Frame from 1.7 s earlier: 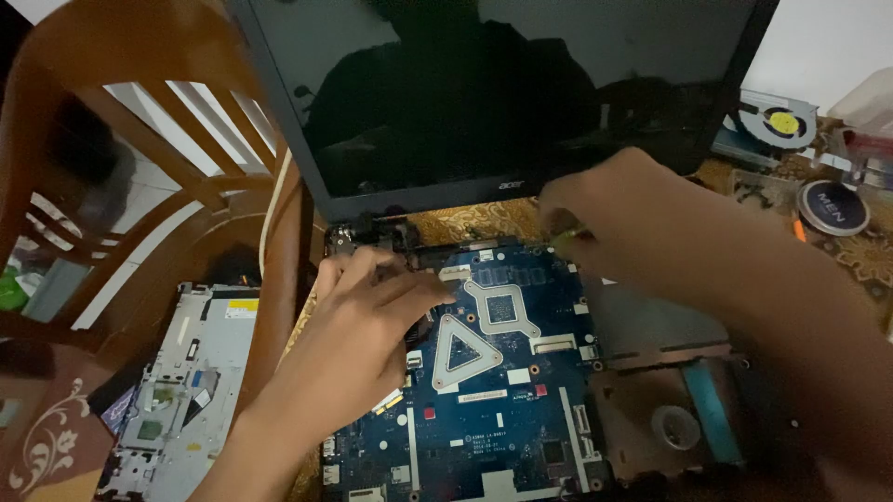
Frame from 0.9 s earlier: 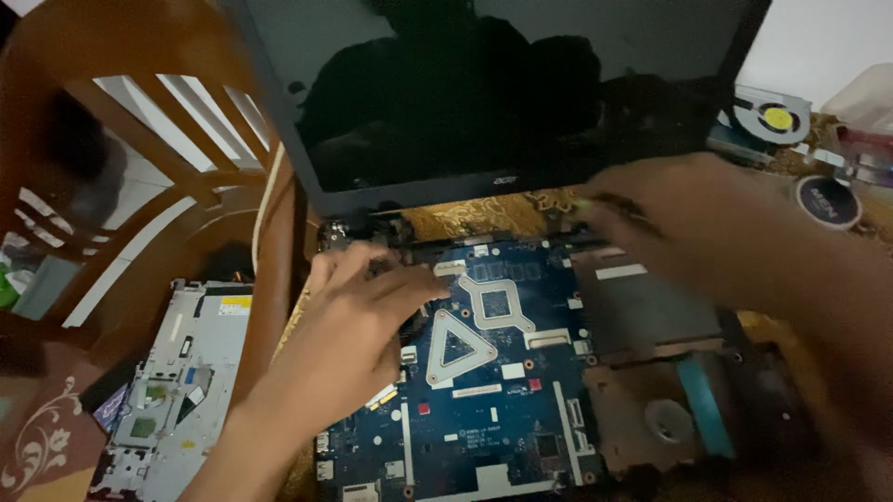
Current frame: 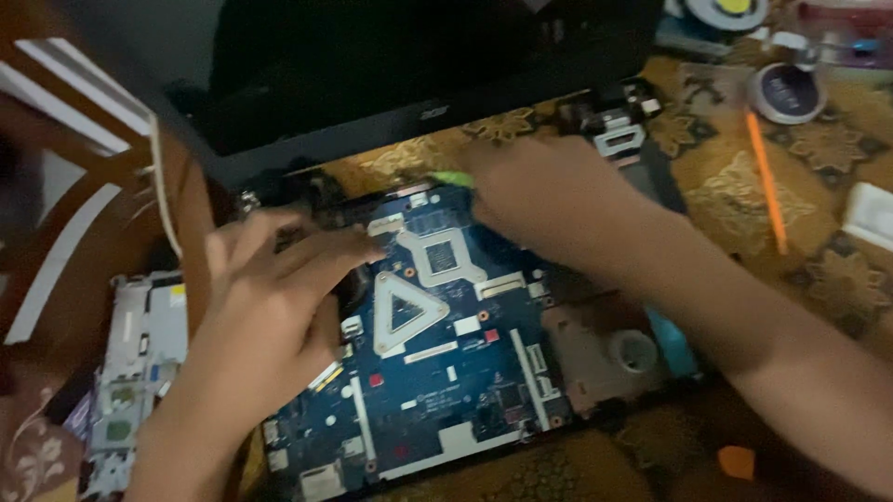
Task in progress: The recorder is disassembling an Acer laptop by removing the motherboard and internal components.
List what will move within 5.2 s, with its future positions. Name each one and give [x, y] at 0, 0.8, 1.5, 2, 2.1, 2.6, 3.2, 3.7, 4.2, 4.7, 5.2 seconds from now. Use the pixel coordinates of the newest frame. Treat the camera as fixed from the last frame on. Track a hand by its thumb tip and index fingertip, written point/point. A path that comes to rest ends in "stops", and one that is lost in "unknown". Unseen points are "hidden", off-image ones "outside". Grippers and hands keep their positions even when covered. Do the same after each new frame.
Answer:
small green screwdriver: [458, 179] [493, 179] [464, 194] [471, 192] [470, 192] [466, 189] [472, 189] [469, 196] [649, 231] [718, 350] [698, 358]
left hand: [321, 303]/[375, 251] [303, 305]/[357, 274] [310, 308]/[359, 273] [504, 484]/[520, 428] [504, 491]/[523, 430] [508, 467]/[522, 434] [501, 475]/[514, 431] [505, 463]/[515, 427] [515, 455]/[512, 433] [511, 462]/[504, 446] [508, 448]/[506, 435]
right hand: [483, 200]/[484, 171] [500, 207]/[489, 164] [491, 201]/[470, 166] [485, 206]/[482, 177] [485, 205]/[480, 174] [482, 202]/[474, 175] [482, 208]/[475, 175] [487, 211]/[473, 176] [649, 257]/[635, 212] [682, 370]/[675, 337] [660, 369]/[655, 335]

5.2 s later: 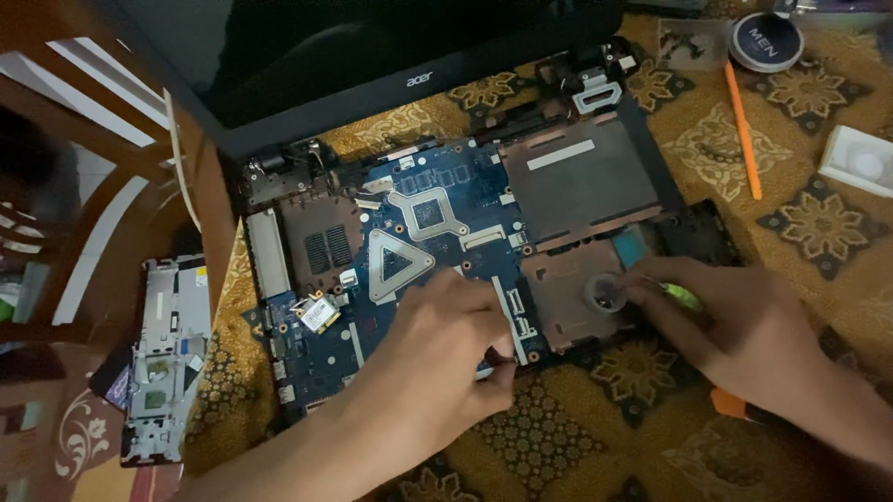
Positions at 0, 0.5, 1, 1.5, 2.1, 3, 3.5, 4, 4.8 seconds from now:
small green screwdriver: [681, 296] [686, 299] [668, 348] [669, 372] [661, 434] hidden hidden hidden [600, 392]
left hand: [498, 381]/[496, 369] [500, 381]/[501, 371] [501, 382]/[502, 372] [504, 385]/[498, 370] [516, 384]/[509, 368] [513, 382]/[515, 358] [518, 377]/[528, 338] [511, 401]/[539, 336] [489, 384]/[518, 365]
right hand: [645, 309]/[640, 277] [646, 308]/[640, 282] [642, 327]/[633, 292] [657, 336]/[652, 304] [631, 398]/[622, 356] unknown

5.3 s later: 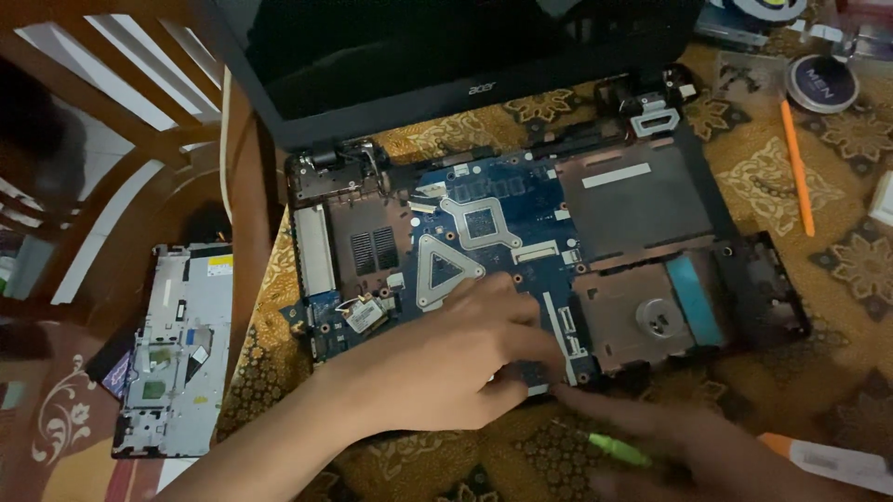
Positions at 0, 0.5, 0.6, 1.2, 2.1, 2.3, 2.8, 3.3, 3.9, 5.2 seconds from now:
small green screwdriver: [618, 449] [626, 427] [622, 429] [721, 284] [665, 210] [663, 225] hidden hidden hidden hidden
left hand: [520, 394]/[542, 376] [523, 397]/[559, 370] [526, 398]/[560, 369] [511, 382]/[551, 388] [482, 288]/[499, 247] [482, 292]/[493, 252] [492, 281]/[500, 250] [489, 270]/[499, 245] stops
right hand: [595, 470]/[558, 395] [604, 454]/[564, 398] [602, 451]/[562, 398] [730, 301]/[729, 284] [633, 238]/[628, 219] [636, 260]/[628, 239] [656, 289]/[627, 265] [642, 277]/[612, 230] [638, 279]/[616, 244] [641, 281]/[646, 257]

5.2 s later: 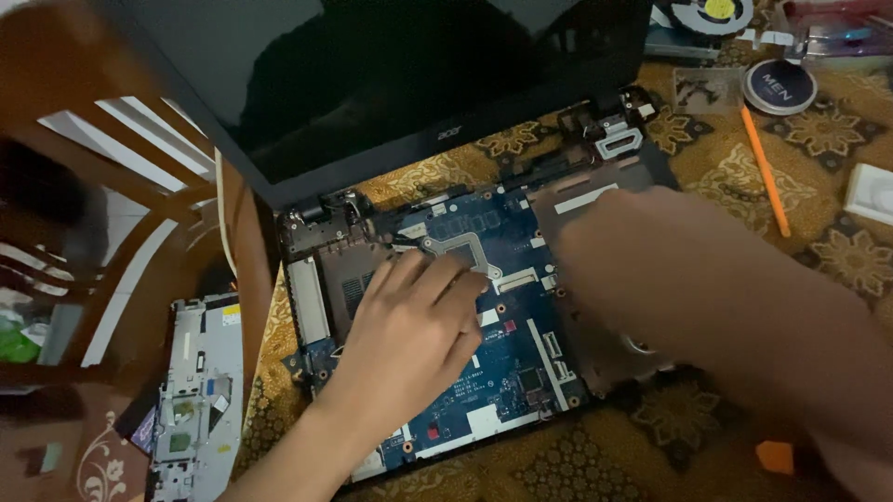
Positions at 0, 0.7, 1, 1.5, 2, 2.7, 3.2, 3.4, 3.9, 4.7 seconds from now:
small green screwdriver: hidden hidden hidden [588, 245] [558, 281] [556, 282] [563, 281] [553, 284] [560, 278] [541, 297]
right hand: [611, 318]/[614, 293] [597, 309]/[592, 276] [595, 305]/[575, 275] [601, 299]/[613, 274] [558, 305]/[580, 293] [562, 309]/[583, 293] [562, 308]/[575, 289] [567, 312]/[585, 298] [560, 307]/[578, 284] [591, 326]/[595, 316]

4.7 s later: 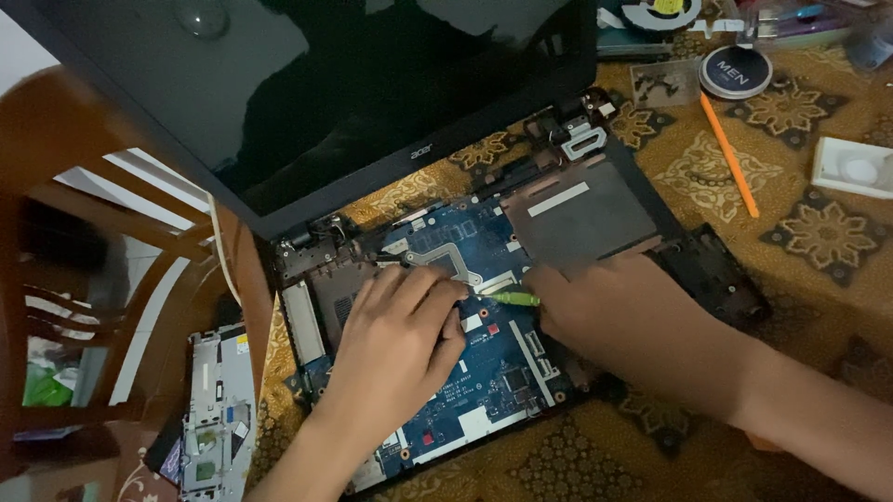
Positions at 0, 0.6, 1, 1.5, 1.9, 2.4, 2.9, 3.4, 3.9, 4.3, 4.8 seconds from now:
small green screwdriver: [518, 298] [532, 283] [529, 284] [533, 284] [530, 289] [532, 289] [529, 286] stops
right hand: [568, 321]/[570, 311] [542, 312]/[553, 293] [561, 320]/[560, 303] [538, 314]/[549, 283] [546, 314]/[550, 291] [548, 323]/[556, 290] [552, 321]/[551, 291] [551, 320]/[546, 291] [572, 322]/[551, 287] [568, 325]/[549, 296] [555, 325]/[548, 297]

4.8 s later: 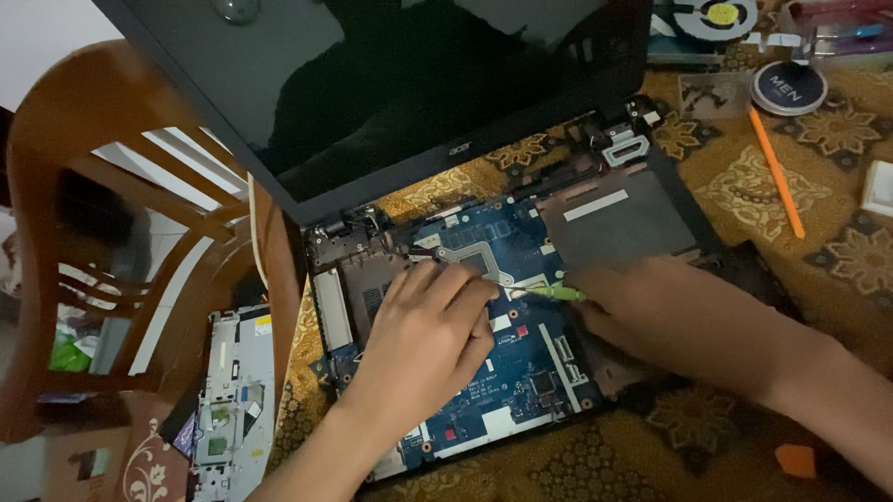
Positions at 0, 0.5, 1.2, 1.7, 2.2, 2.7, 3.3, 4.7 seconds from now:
small green screwdriver: [560, 293] [568, 286] [561, 294] [567, 286] [606, 283] [643, 294] [595, 326] [624, 225]
left hand: [480, 321]/[485, 303] [481, 322]/[487, 300] [483, 321]/[487, 303] [479, 319]/[486, 303] [483, 320]/[487, 301] [484, 318]/[490, 299] [416, 295]/[387, 270] [377, 278]/[372, 287]
right hand: [588, 329]/[582, 300] [584, 326]/[588, 295] [597, 326]/[570, 300] [580, 317]/[598, 305] [631, 319]/[610, 295] [652, 336]/[646, 310] [624, 368]/[641, 341] [630, 288]/[638, 255]

